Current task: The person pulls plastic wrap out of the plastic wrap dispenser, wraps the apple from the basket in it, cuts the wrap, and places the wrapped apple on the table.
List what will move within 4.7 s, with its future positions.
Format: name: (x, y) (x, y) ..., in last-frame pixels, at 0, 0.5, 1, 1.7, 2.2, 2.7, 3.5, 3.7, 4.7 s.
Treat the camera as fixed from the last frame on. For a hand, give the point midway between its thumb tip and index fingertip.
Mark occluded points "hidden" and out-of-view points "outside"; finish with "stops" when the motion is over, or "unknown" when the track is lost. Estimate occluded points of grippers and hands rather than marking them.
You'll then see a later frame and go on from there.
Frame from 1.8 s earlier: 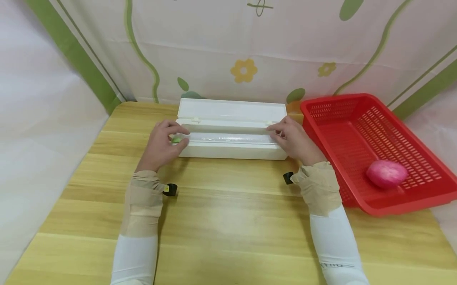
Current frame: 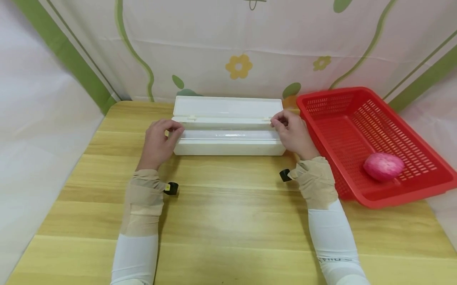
left hand: (181, 129) (180, 125) (177, 124) (176, 120) (176, 118) (174, 117) (173, 115) stops
right hand: (273, 121) (271, 125) (273, 121) (276, 118) (278, 117) (280, 115) (282, 112) (283, 112) (285, 110)

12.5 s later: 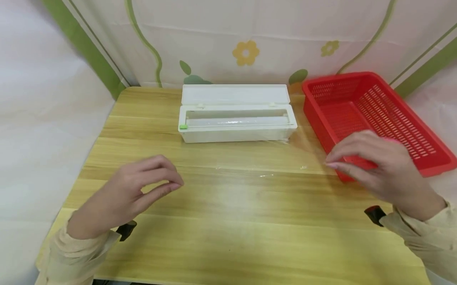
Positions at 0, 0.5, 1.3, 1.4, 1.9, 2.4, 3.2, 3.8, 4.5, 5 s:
clear plastic wrap sheet: (244, 157) (242, 171) (239, 171) (240, 171) (239, 170) (240, 167) (241, 169) (240, 167) (239, 162) (239, 160)
left hand: (177, 190) (188, 212) (192, 215) (194, 211) (191, 204) (194, 204) (189, 205) (187, 172) (180, 132) (180, 128)
right hand: (334, 168) (308, 208) (289, 208) (288, 207) (285, 209) (287, 207) (297, 209) (297, 168) (295, 129) (295, 125)

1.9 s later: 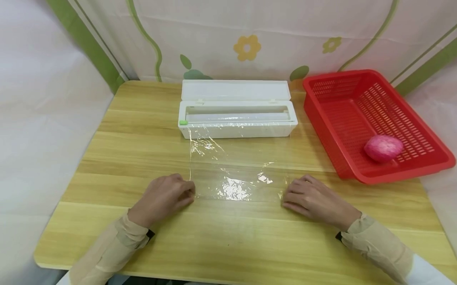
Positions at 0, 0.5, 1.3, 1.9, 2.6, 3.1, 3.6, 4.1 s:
clear plastic wrap sheet: (239, 166) (240, 164) (240, 166) (240, 164) (239, 159) (239, 157) (238, 151) (238, 149)
left hand: (191, 200) (194, 200) (188, 201) (187, 168) (180, 128) (180, 124) (181, 116) (181, 112)
right hand: (284, 205) (286, 203) (296, 205) (297, 166) (296, 126) (296, 122) (294, 114) (293, 115)

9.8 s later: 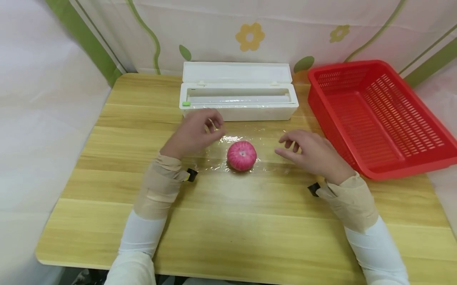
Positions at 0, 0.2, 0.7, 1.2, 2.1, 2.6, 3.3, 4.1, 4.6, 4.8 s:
left hand: (223, 131) (237, 144) (240, 155) (240, 155) (239, 156) (242, 152) (241, 152) (240, 148) stops
right hand: (279, 149) (290, 162) (289, 172) (289, 163) (254, 147) (244, 152) (237, 150) stops

